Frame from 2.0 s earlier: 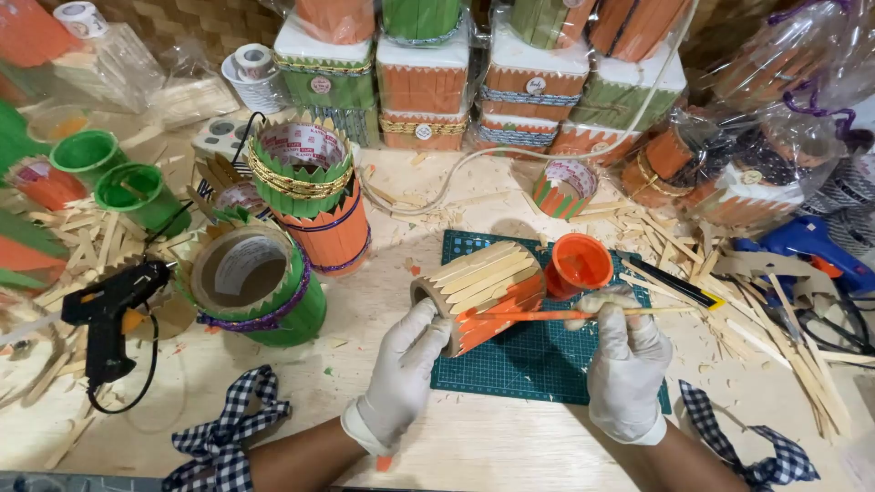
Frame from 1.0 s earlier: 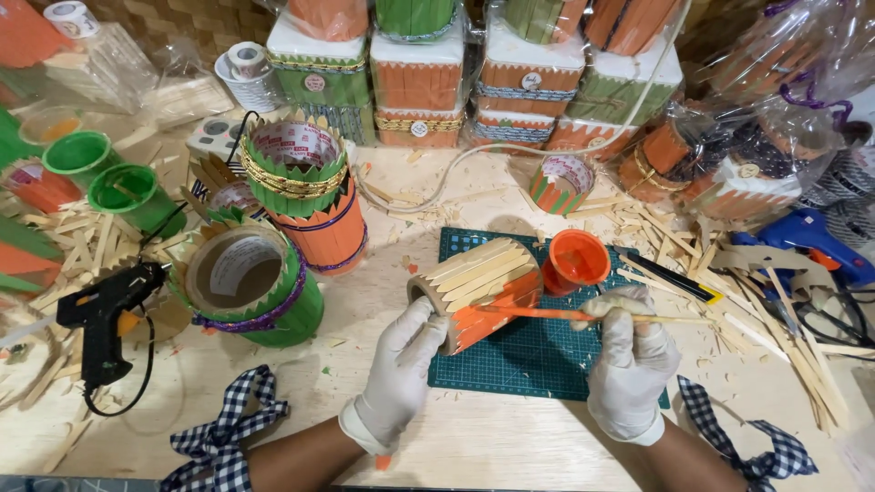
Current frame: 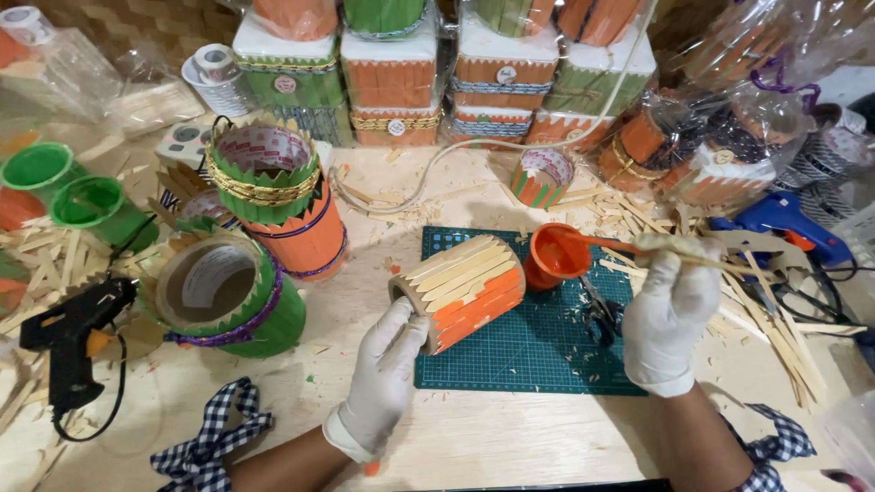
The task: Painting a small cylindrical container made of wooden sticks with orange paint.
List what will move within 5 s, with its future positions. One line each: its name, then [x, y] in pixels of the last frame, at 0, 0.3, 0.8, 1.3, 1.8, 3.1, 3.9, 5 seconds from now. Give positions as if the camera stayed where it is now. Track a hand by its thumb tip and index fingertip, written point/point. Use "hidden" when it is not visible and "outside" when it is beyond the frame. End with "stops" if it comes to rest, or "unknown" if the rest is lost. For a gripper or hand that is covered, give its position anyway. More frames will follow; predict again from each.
orange-stained paintbrush: [656, 254] [627, 248] [636, 257] [639, 261] [602, 280] [579, 314] stops
right hand: [675, 248]/[656, 239] [630, 244]/[614, 243] [630, 244]/[642, 246] [673, 253]/[651, 256] [627, 274]/[601, 277] [596, 315]/[568, 309] [588, 324]/[608, 316] [595, 318]/[615, 317]

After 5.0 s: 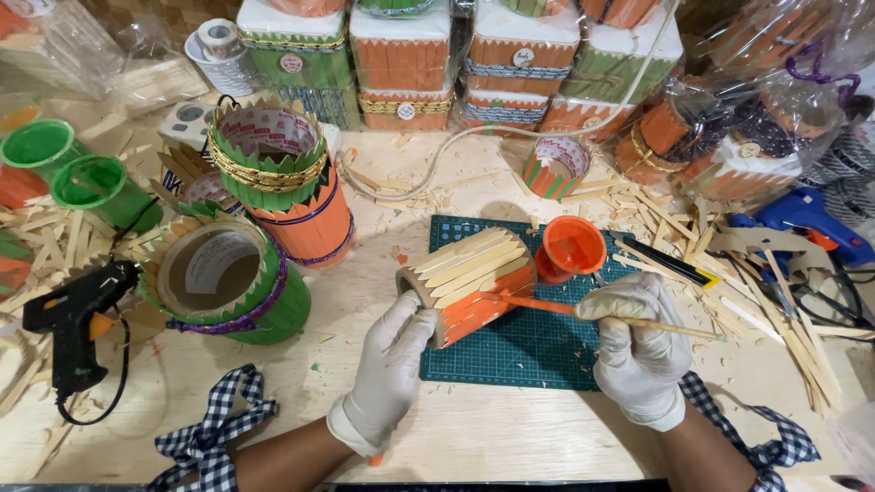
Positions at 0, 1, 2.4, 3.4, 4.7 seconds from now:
orange-stained paintbrush: [603, 316] [603, 316] [639, 294] [705, 248] [654, 239]
left hand: [426, 312]/[435, 338] [426, 311]/[443, 323] [412, 302]/[411, 328] [414, 280]/[429, 270] [410, 275]/[429, 263]
right hand: [612, 318]/[636, 320] [609, 320]/[603, 305] [652, 288]/[629, 291] [727, 246]/[710, 249] [647, 224]/[640, 228]

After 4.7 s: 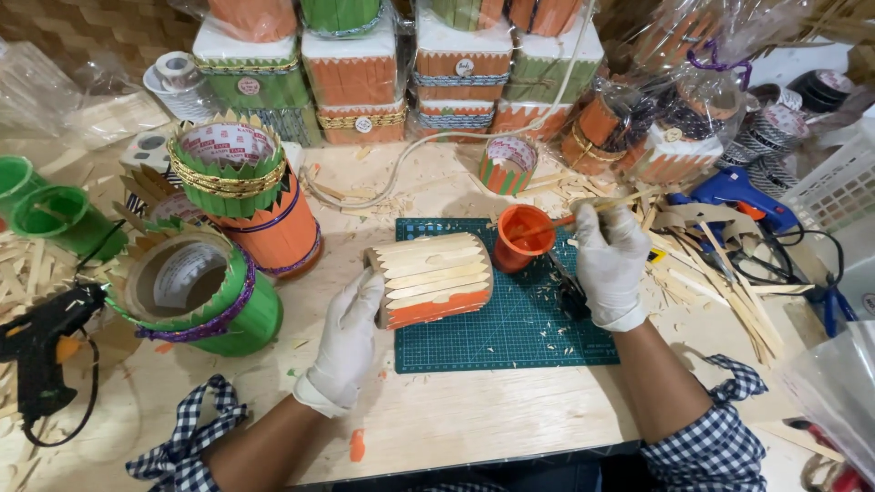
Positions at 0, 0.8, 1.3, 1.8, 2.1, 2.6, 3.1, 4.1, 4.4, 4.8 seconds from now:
orange-stained paintbrush: [591, 216] [587, 209] [617, 201] [573, 229] [549, 247] [514, 272] [522, 276] stops
left hand: [373, 270]/[391, 259] [374, 285]/[389, 291] [373, 278]/[379, 302] [373, 279]/[386, 295] [377, 286]/[395, 286] [396, 291]/[410, 279] [393, 296]/[401, 275] stops
right hand: [583, 203]/[578, 207] [574, 200]/[571, 205] [632, 184]/[623, 195] [600, 209]/[583, 216] [571, 228]/[552, 237] [536, 251]/[523, 256] [542, 256]/[530, 260] [526, 267]/[516, 269] [536, 263]/[523, 267] [541, 261]/[530, 264]

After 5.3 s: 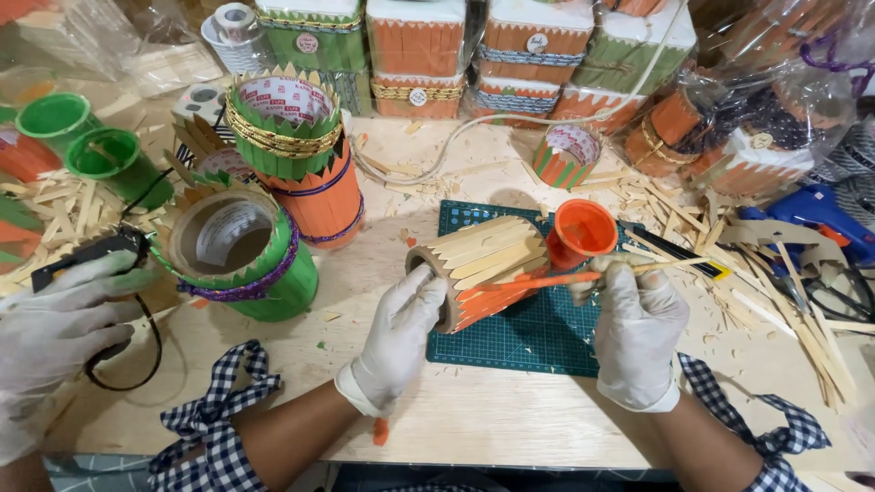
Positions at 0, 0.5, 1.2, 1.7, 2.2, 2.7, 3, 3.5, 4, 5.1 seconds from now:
orange-stained paintbrush: [591, 276] [596, 277] [592, 280] [611, 281] [604, 281] [591, 274] [597, 281] [604, 279] [587, 283] [731, 218]
left hand: [435, 284]/[448, 265] [435, 278]/[436, 255] [433, 273]/[449, 259] [432, 277]/[429, 254] [430, 264]/[443, 287] [428, 281]/[443, 265] [433, 279]/[436, 297] [425, 282]/[443, 262] [430, 280]/[444, 259] [425, 266]/[425, 305]
right hand: [613, 265]/[600, 266] [626, 273]/[610, 261] [615, 274]/[605, 274] [635, 274]/[625, 269] [621, 278]/[606, 272] [601, 265]/[592, 266] [616, 276]/[607, 278] [621, 269]/[610, 271] [601, 272]/[588, 274] [751, 209]/[728, 207]

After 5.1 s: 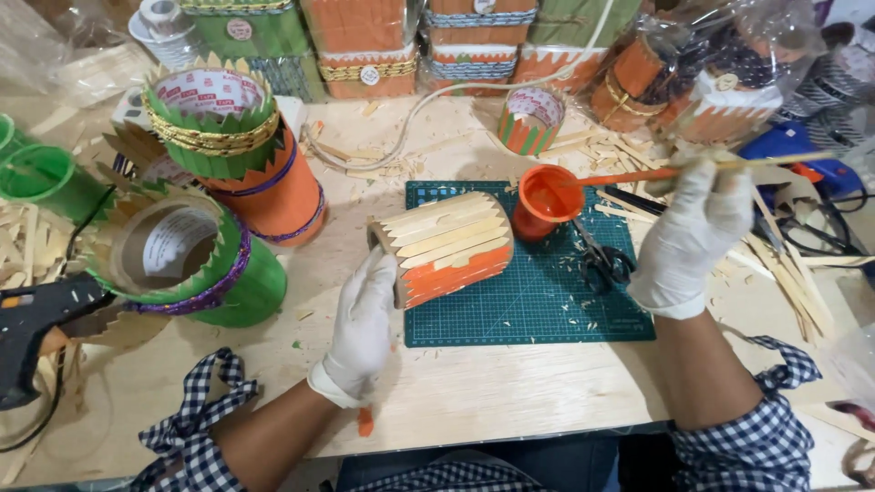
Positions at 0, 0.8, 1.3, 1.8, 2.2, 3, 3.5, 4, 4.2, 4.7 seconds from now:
orange-stained paintbrush: [690, 169] [647, 166] [639, 167] [635, 167] [654, 162] [652, 168] [568, 241] [577, 238] [566, 244] [578, 234]
left hand: [384, 256]/[388, 296] [357, 267]/[372, 251] [382, 268]/[391, 304] [391, 267]/[393, 302] [393, 266]/[416, 287] [392, 255]/[399, 287] [398, 263]/[422, 264] stops
right hand: [709, 158]/[687, 159] [651, 147]/[645, 158] [650, 150]/[634, 159] [636, 153]/[629, 164] [684, 142]/[673, 161] [694, 153]/[672, 164] [600, 223]/[581, 230] [601, 225]/[584, 227] [588, 229]/[572, 233] [604, 222]/[586, 226]

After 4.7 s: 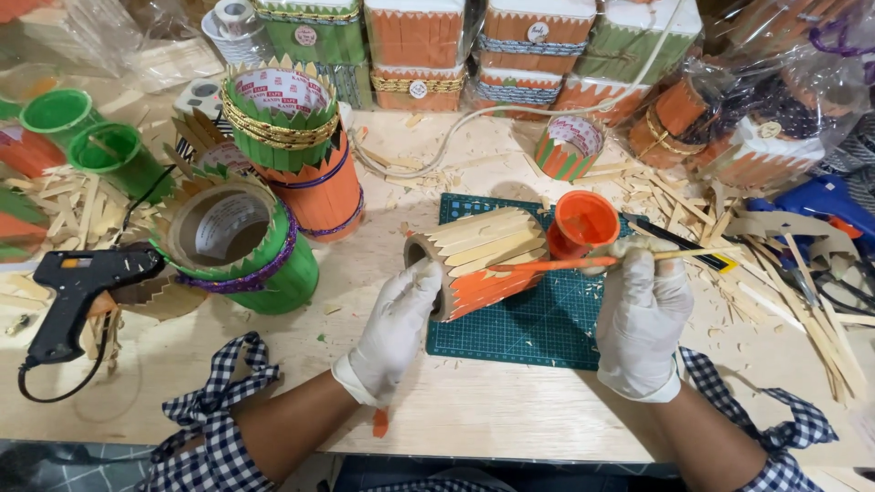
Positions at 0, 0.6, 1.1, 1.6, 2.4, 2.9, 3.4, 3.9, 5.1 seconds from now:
orange-stained paintbrush: [612, 260] [614, 260] [600, 265] [607, 262] [621, 257] [610, 267] [624, 261] [632, 254] [591, 275]
right hand: [640, 250]/[621, 252] [642, 251]/[625, 254] [622, 253]/[601, 255] [630, 247]/[610, 252] [648, 245]/[621, 254] [632, 252]/[611, 262] [656, 250]/[630, 257] [675, 241]/[641, 246] [618, 264]/[589, 267]

